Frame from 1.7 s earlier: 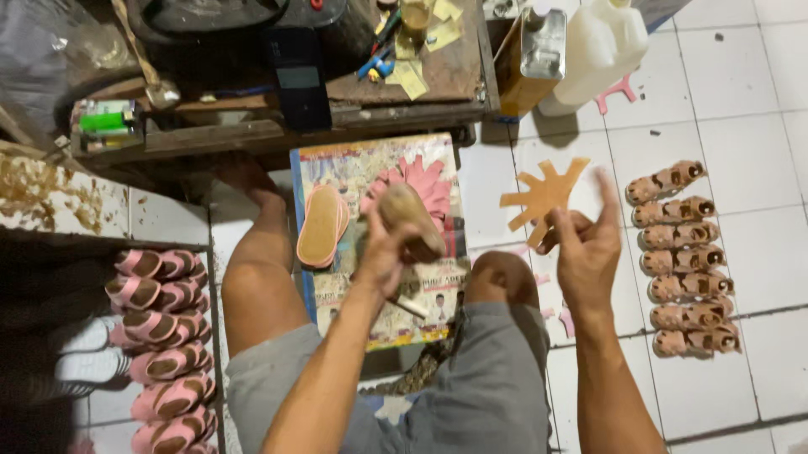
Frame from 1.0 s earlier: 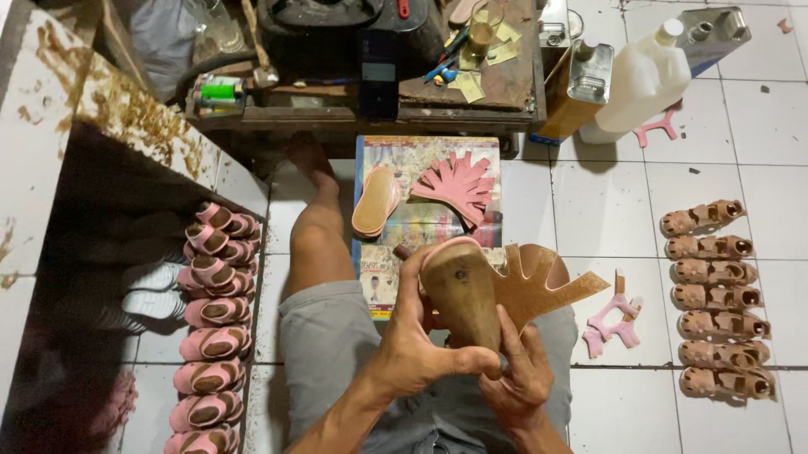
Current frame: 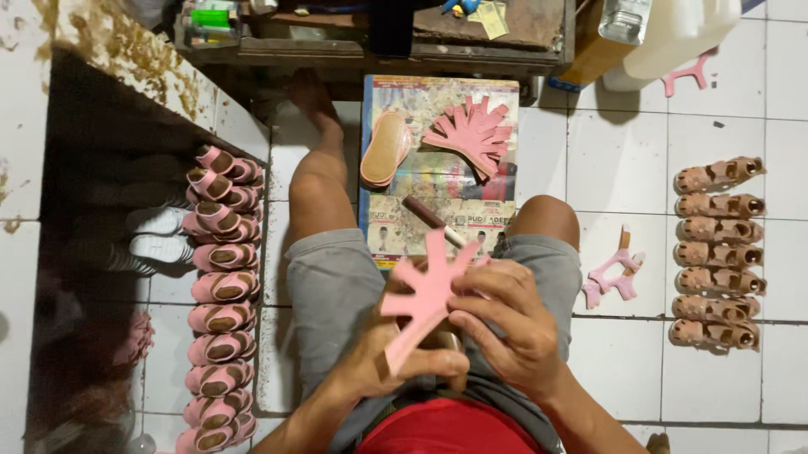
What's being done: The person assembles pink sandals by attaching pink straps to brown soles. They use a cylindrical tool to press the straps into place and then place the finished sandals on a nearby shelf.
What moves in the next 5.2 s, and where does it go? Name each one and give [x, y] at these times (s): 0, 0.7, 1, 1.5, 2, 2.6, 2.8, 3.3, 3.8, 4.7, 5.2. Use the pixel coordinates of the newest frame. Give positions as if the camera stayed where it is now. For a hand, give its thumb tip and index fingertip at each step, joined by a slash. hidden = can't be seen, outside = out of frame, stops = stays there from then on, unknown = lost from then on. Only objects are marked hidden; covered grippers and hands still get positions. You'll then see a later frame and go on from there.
brown wooden shoe last with insole: [438, 343] [436, 398] [431, 420] [430, 443] [429, 441] [431, 447] [429, 442] [427, 440] outside outside outside
pink multi-strap sandal upper: [429, 293] [442, 354] [439, 375] [430, 396] [433, 387] [436, 388] [433, 384] [429, 389] [407, 411] [381, 436] [370, 437]
left hand: [458, 370]/[464, 284] [452, 450]/[464, 341] [435, 430]/[439, 341] [396, 413]/[413, 358] [423, 416]/[424, 364] [421, 416]/[425, 372] [419, 413]/[422, 368] [418, 418]/[422, 371] [394, 437]/[394, 379] outside/[364, 400] outside/[330, 397]
right hand: [455, 316]/[455, 297] [447, 369]/[439, 340] [441, 391]/[432, 364] [433, 414]/[427, 377] [434, 411]/[423, 369] [439, 409]/[428, 365] [436, 405]/[425, 361] [434, 407]/[419, 368] [437, 428]/[422, 388] [430, 424]/[424, 429] [431, 416]/[425, 423]

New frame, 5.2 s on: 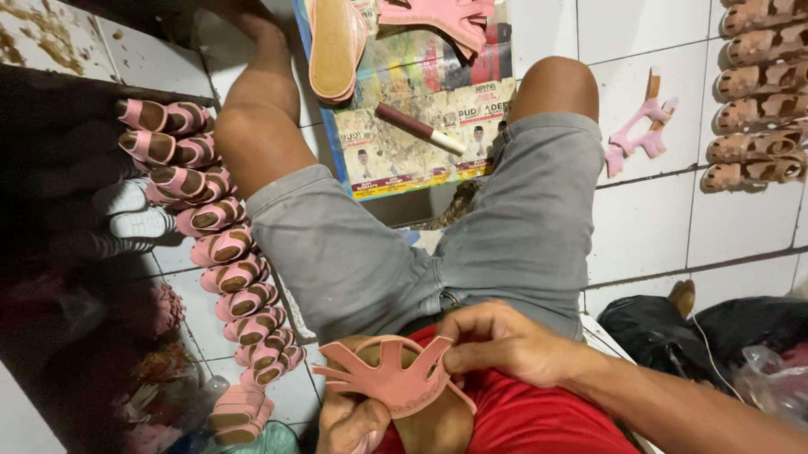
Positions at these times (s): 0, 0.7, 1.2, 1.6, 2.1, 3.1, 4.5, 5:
brown wooden shoe last with insole: [424, 411] [407, 431] [448, 406] [484, 395] [449, 358] [488, 392] [485, 386] [498, 402]
pink multi-strap sandal upper: [395, 381] [407, 416] [446, 361] [504, 346] [452, 301] [501, 342] [497, 335] [508, 391]
left hand: [375, 411]/[352, 340] [363, 442]/[378, 392] [421, 404]/[431, 324] [451, 379]/[444, 370] [399, 321]/[418, 312] [442, 351]/[454, 356] [438, 345]/[443, 348] [455, 382]/[474, 286]
right hand: [450, 362]/[445, 368] [452, 418]/[342, 331] [456, 377]/[428, 334] [526, 362]/[490, 318] [461, 322]/[440, 272] [528, 345]/[485, 305] [523, 333]/[486, 293] [551, 392]/[509, 344]

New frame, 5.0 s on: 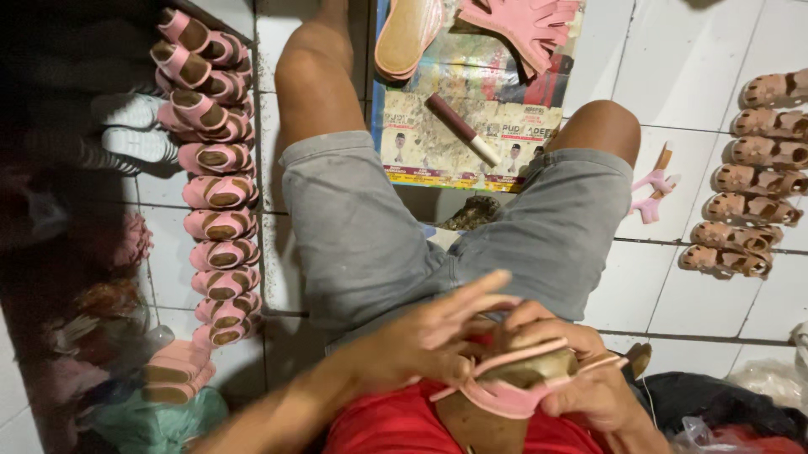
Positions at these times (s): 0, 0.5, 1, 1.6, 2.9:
brown wooden shoe last with insole: [499, 404] [457, 386] [450, 395] [448, 407] [461, 437]
pink multi-strap sandal upper: [511, 395] [466, 350] [471, 364] [467, 383] [478, 443]
left hand: [470, 373]/[495, 289] [456, 378]/[437, 292] [456, 376]/[457, 328] [457, 399]/[453, 345] outside/[456, 415]
right hand: [552, 405]/[515, 352] [470, 378]/[460, 267] [484, 314]/[501, 316] [485, 319]/[473, 307] [500, 445]/[489, 418]

